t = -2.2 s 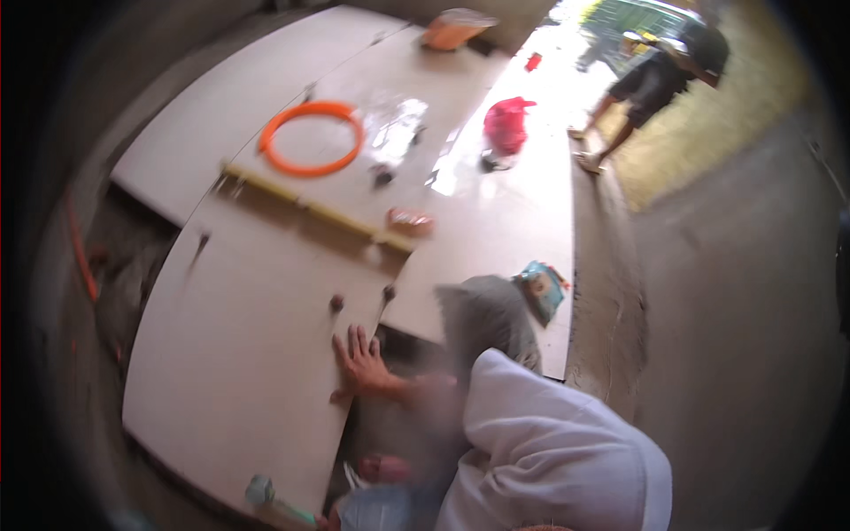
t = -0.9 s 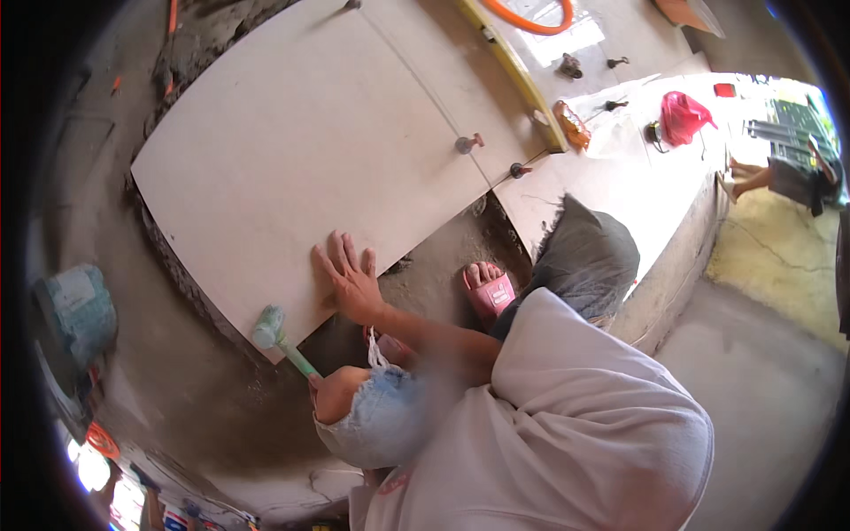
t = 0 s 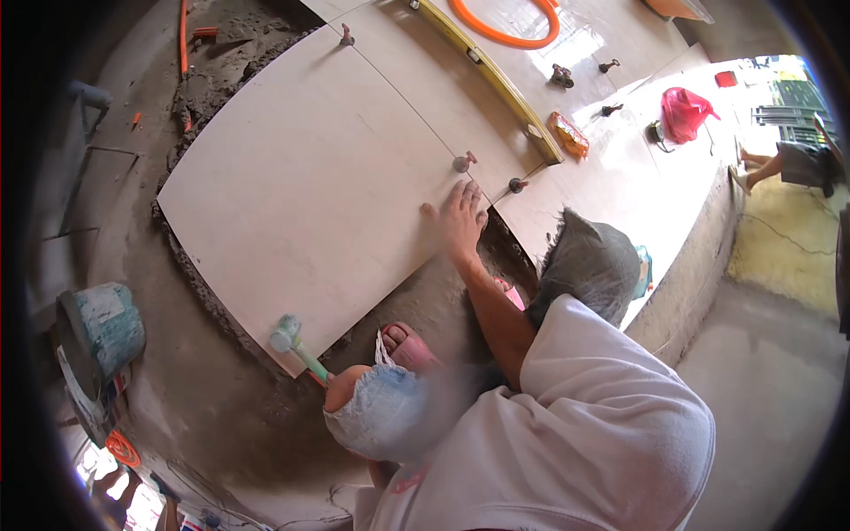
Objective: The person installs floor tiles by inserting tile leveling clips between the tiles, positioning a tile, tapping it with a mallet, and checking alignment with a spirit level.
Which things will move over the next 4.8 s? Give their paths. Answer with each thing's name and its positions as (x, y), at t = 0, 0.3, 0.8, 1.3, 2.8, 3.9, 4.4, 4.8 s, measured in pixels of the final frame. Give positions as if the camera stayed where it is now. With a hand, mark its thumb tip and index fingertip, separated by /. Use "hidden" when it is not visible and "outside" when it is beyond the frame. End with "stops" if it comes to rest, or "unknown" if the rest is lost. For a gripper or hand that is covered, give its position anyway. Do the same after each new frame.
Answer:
green rubber mallet: (299, 349) (296, 344) (282, 311) (252, 248) (249, 245) (241, 164) (245, 158) (249, 164)
left hand: (345, 386)/(343, 392) (342, 376)/(339, 383) (319, 338)/(311, 348) (293, 271)/(273, 279) (298, 267)/(282, 275) (288, 229)/(267, 254) (294, 221)/(272, 244) (296, 218)/(273, 240)
right hand: (429, 201)/(467, 178) (431, 203)/(467, 179) (367, 205)/(391, 169) (371, 111)/(390, 79) (371, 36)/(376, 17) (364, 79)/(371, 55) (370, 109)/(380, 80) (376, 124)/(395, 83)

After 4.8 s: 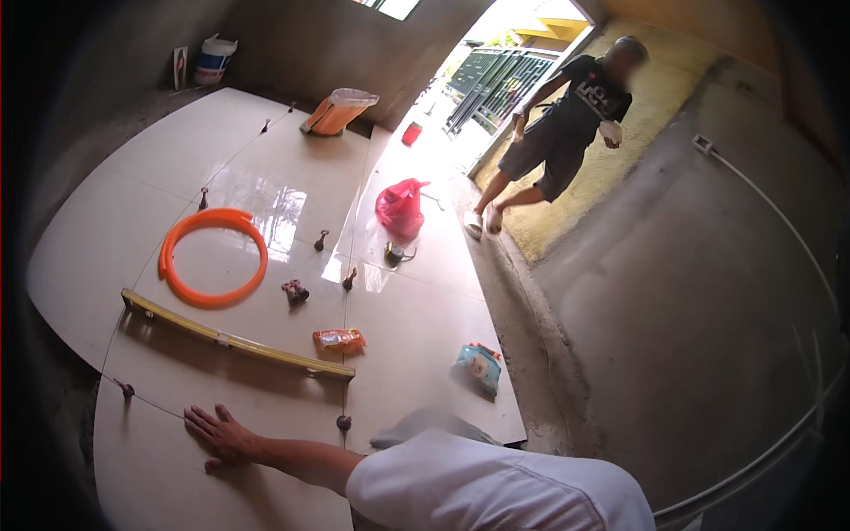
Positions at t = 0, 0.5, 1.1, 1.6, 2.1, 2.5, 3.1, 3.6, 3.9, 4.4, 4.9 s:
green rubber mallet: outside outside outside outside outside outside outside outside outside (158, 530) (148, 515)
right hand: (210, 465)/(189, 415) (242, 483)/(218, 429) (228, 464)/(219, 418) (133, 372)/(127, 342) (115, 366)/(108, 332) (117, 365)/(110, 337) (118, 375)/(106, 337) (120, 380)/(108, 337) (117, 381)/(104, 342) (126, 363)/(118, 341) (182, 518)/(155, 498)

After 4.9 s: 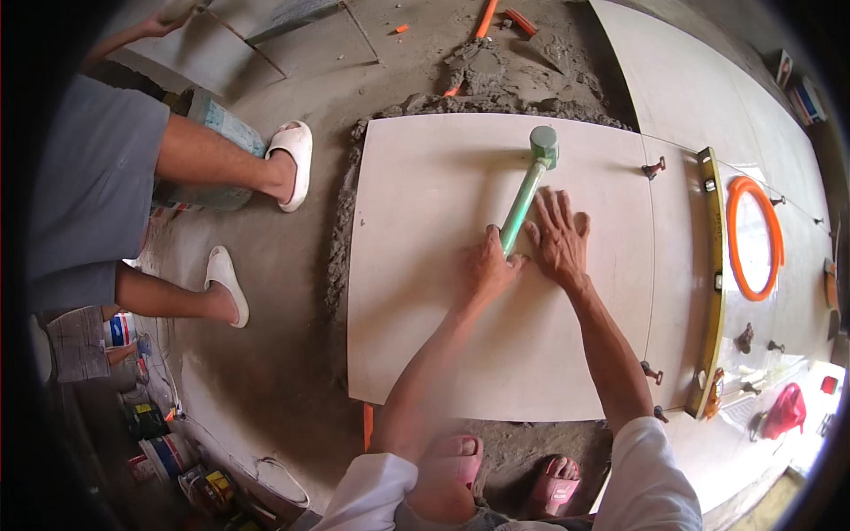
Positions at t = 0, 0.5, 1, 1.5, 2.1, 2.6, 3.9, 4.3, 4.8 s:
green rubber mallet: (530, 183) (317, 196) (428, 196) (440, 198) (442, 194) (444, 196) (447, 277) (443, 374) (500, 362)
left hand: (523, 257)/(494, 237) (367, 228)/(376, 240) (435, 242)/(420, 255) (466, 261)/(431, 256) (466, 252)/(429, 246) (467, 255)/(430, 249) (436, 328)/(415, 327) (433, 410)/(419, 402) (469, 393)/(449, 388)
right hand: (538, 226)/(548, 195) (528, 227)/(542, 194) (526, 224)/(548, 189) (559, 257)/(592, 229) (569, 384)/(615, 378) unknown

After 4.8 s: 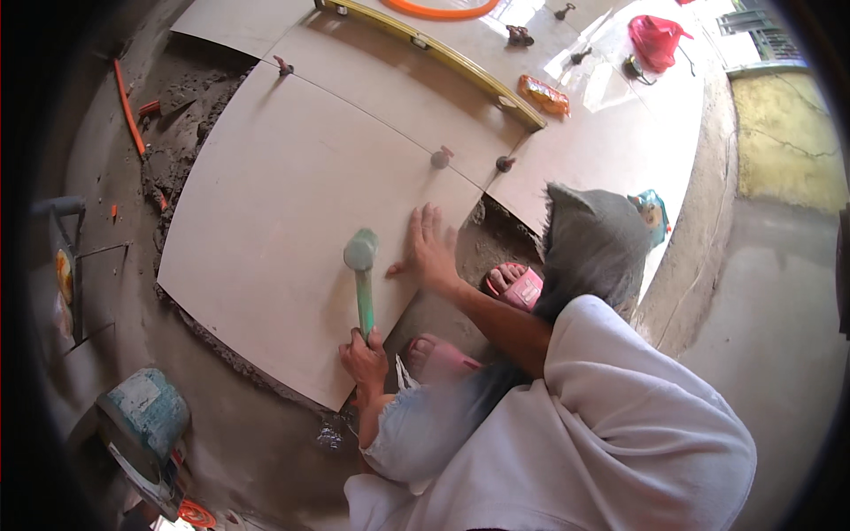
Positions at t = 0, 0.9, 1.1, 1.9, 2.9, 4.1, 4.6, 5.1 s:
green rubber mallet: (364, 283) (373, 294) (379, 289) (281, 231) (212, 125) (241, 34) (221, 70) (293, 257)
left hand: (373, 323)/(365, 335) (376, 331)/(365, 340) (380, 324)/(368, 334) (320, 281)/(298, 293) (237, 185)/(230, 201) (244, 56)/(235, 76) (238, 124)/(229, 138) (321, 302)/(300, 312)
right hand: (389, 273)/(419, 205) (425, 213)/(465, 172) (427, 213)/(466, 170) (342, 122)/(349, 95) (279, 54)/(278, 35) (283, 56)/(281, 38) (282, 52)/(282, 32) (291, 52)/(286, 41)

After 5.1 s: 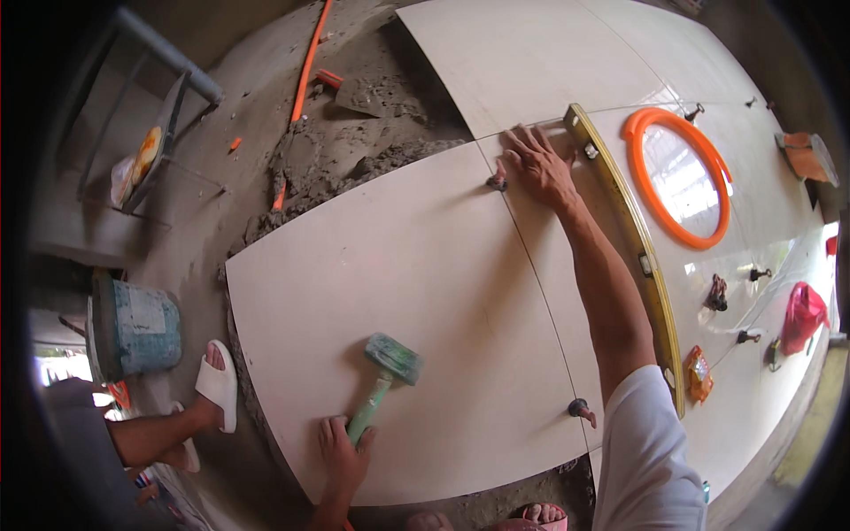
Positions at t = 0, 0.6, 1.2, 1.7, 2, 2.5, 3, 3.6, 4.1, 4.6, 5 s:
yellow spirit level: (647, 256) (647, 256) (647, 256) (647, 256) (647, 256) (647, 256) (647, 256) (652, 271) (678, 260) (605, 271) (413, 284)
left hand: (372, 430)/(346, 422) (379, 425)/(349, 418) (379, 422)/(347, 411) (369, 418)/(344, 400) (290, 370)/(270, 363) (268, 310)/(250, 316) (272, 319)/(248, 309) (299, 404)/(280, 395) (303, 422)/(292, 409) (346, 449)/(309, 420) (375, 439)/(355, 427)
right hand: (510, 154)/(510, 133) (475, 141)/(497, 110) (509, 161)/(504, 140) (562, 302)/(554, 266) (505, 458)/(486, 426) (586, 519)/(605, 473) (676, 431)/(675, 387) (642, 280)/(655, 264) (684, 252)/(685, 248) (625, 279)/(617, 264) (448, 283)/(426, 267)

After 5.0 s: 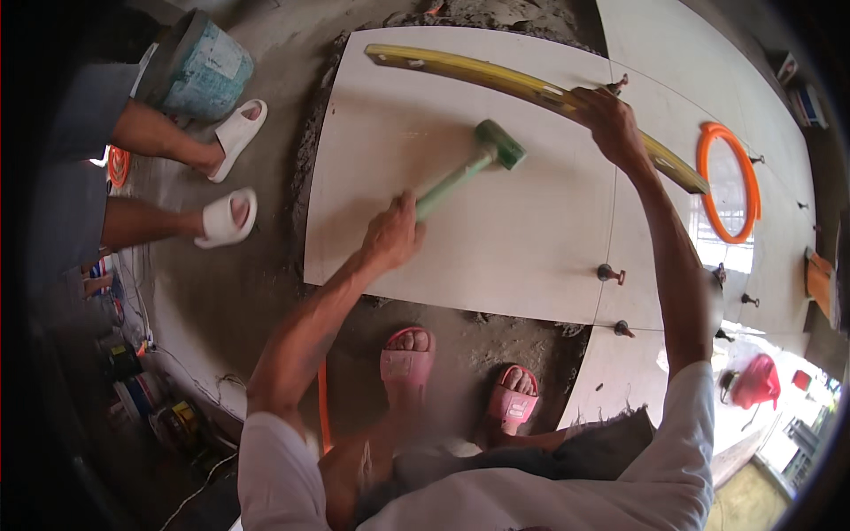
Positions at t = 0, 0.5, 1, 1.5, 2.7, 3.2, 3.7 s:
green rubber mallet: (465, 173) (401, 344) (449, 373) (448, 366) hidden (453, 367) (453, 366)
yellow spirit level: (555, 97) (505, 115) (501, 111) (524, 110) (568, 133) (587, 143) hidden
left hand: (418, 227)/(406, 207) (374, 389)/(357, 382) (412, 409)/(401, 399) (416, 406)/(403, 391) unknown
right hand: (579, 110)/(570, 92) (532, 122)/(526, 104) (522, 116)/(516, 99) (514, 108)/(509, 87) (507, 78)/(516, 65) (488, 67)/(503, 54) unknown

